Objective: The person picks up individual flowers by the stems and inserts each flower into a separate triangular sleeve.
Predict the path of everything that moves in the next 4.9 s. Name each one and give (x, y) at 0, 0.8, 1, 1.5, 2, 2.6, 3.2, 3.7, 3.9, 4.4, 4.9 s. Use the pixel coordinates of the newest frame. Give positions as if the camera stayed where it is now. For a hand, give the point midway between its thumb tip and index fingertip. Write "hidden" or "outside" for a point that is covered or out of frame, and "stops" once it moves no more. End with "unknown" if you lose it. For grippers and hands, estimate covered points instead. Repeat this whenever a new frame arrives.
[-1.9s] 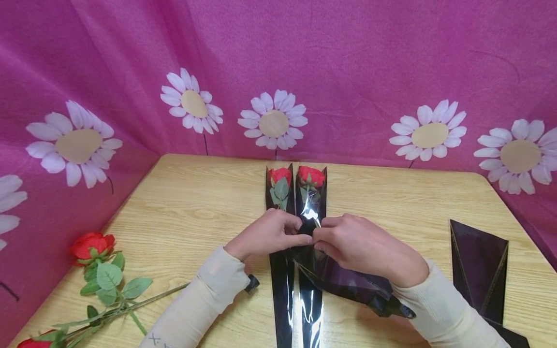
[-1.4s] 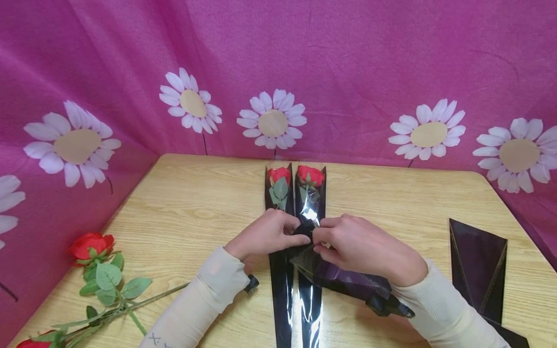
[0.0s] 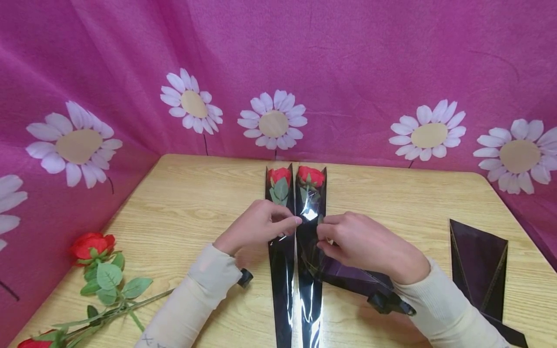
red rose with stem: (108, 280) (108, 280) (108, 280) (108, 280) (108, 280) (117, 265) (124, 254) (125, 254) (136, 254) (154, 252) (155, 254)
left hand: (301, 225) (221, 168) (192, 168) (153, 189) (134, 208) (127, 211) (128, 216) (130, 221) (134, 217) (164, 206) (158, 232)

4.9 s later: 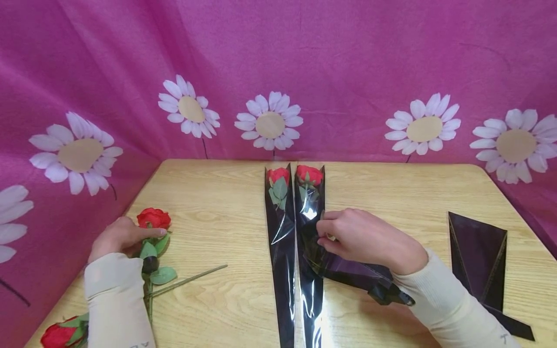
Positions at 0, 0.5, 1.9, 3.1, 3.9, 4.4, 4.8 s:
red rose with stem: (151, 251) (153, 246) (173, 202) (182, 172) (200, 164) (204, 167) (213, 171)
left hand: (160, 235) (160, 231) (180, 184) (180, 159) (195, 156) (198, 156) (209, 162)

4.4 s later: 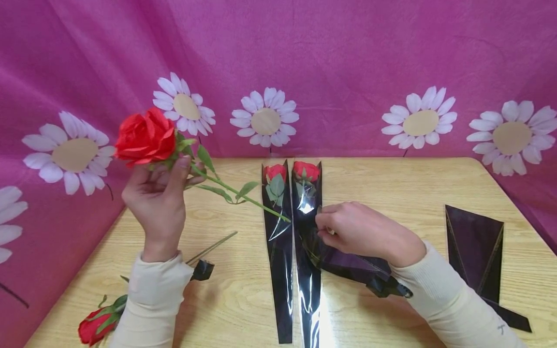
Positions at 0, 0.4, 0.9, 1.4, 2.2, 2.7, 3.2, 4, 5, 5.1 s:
black triangular flower sleeve: (348, 265) (347, 265) (348, 264) (349, 264) (353, 263) (355, 264) (356, 265) (359, 266) (370, 256) (370, 256)
red rose with stem: (191, 167) (204, 171) (228, 178) (246, 185) (263, 193) (275, 200) (284, 205) (295, 209) (300, 221) (301, 220)
left hand: (192, 155) (203, 160) (224, 163) (241, 170) (260, 178) (271, 184) (284, 191) (296, 202) (296, 215) (293, 216)
right hand: (326, 236) (325, 235) (323, 233) (322, 231) (323, 226) (318, 228) (318, 229) (318, 229) (322, 228) (324, 225)

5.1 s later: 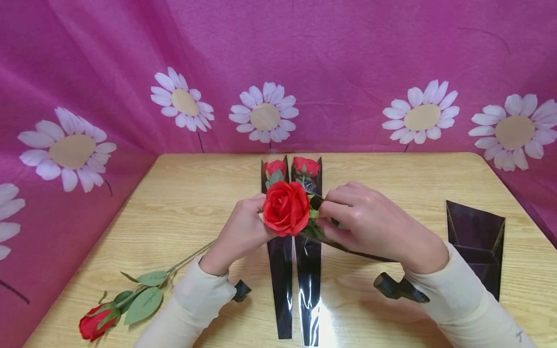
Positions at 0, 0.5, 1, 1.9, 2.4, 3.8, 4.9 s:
black triangular flower sleeve: (370, 253) (372, 249) (372, 249) (380, 247) (380, 247) (375, 237) (373, 236)
red rose with stem: (300, 217) (304, 205) (307, 206) (309, 219) (310, 225) stops
left hand: (293, 213) (274, 196) (284, 201) (303, 220) (308, 228) (290, 206) (316, 229)
right hand: (324, 222) (331, 214) (330, 215) (319, 229) (315, 234) (319, 226) (312, 219)

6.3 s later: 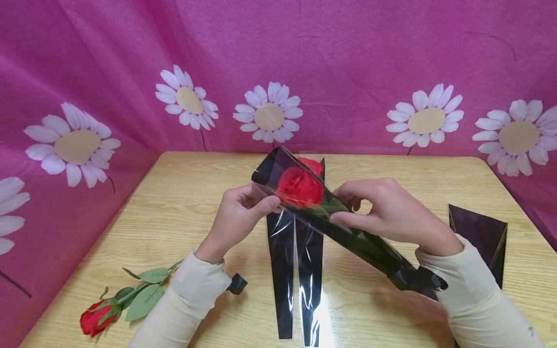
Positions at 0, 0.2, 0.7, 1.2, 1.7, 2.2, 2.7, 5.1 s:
black triangular flower sleeve: (339, 224) (340, 217) (346, 207) (346, 221) (340, 234) (339, 237) (336, 241) (336, 241)
red rose with stem: (322, 204) hidden (340, 177) (345, 187) (339, 201) (337, 205) (331, 203) (331, 203)
black triangular flower sleeve: (483, 247) (483, 247) (483, 247) (483, 247) (483, 247) (483, 247) (483, 247) (475, 276)
right hand: (334, 211) (338, 199) (352, 172) (353, 176) (348, 189) (346, 192) (352, 189) (441, 206)

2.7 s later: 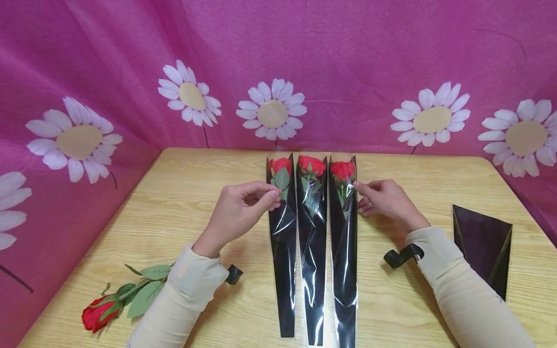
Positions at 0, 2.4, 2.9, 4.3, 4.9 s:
black triangular flower sleeve: (485, 256) (480, 279) (449, 230) (416, 231) (410, 232)
left hand: (283, 196) (285, 197) (285, 198) (309, 217) (314, 217)
right hand: (356, 188) (445, 207) (419, 193) (348, 200) (325, 224)

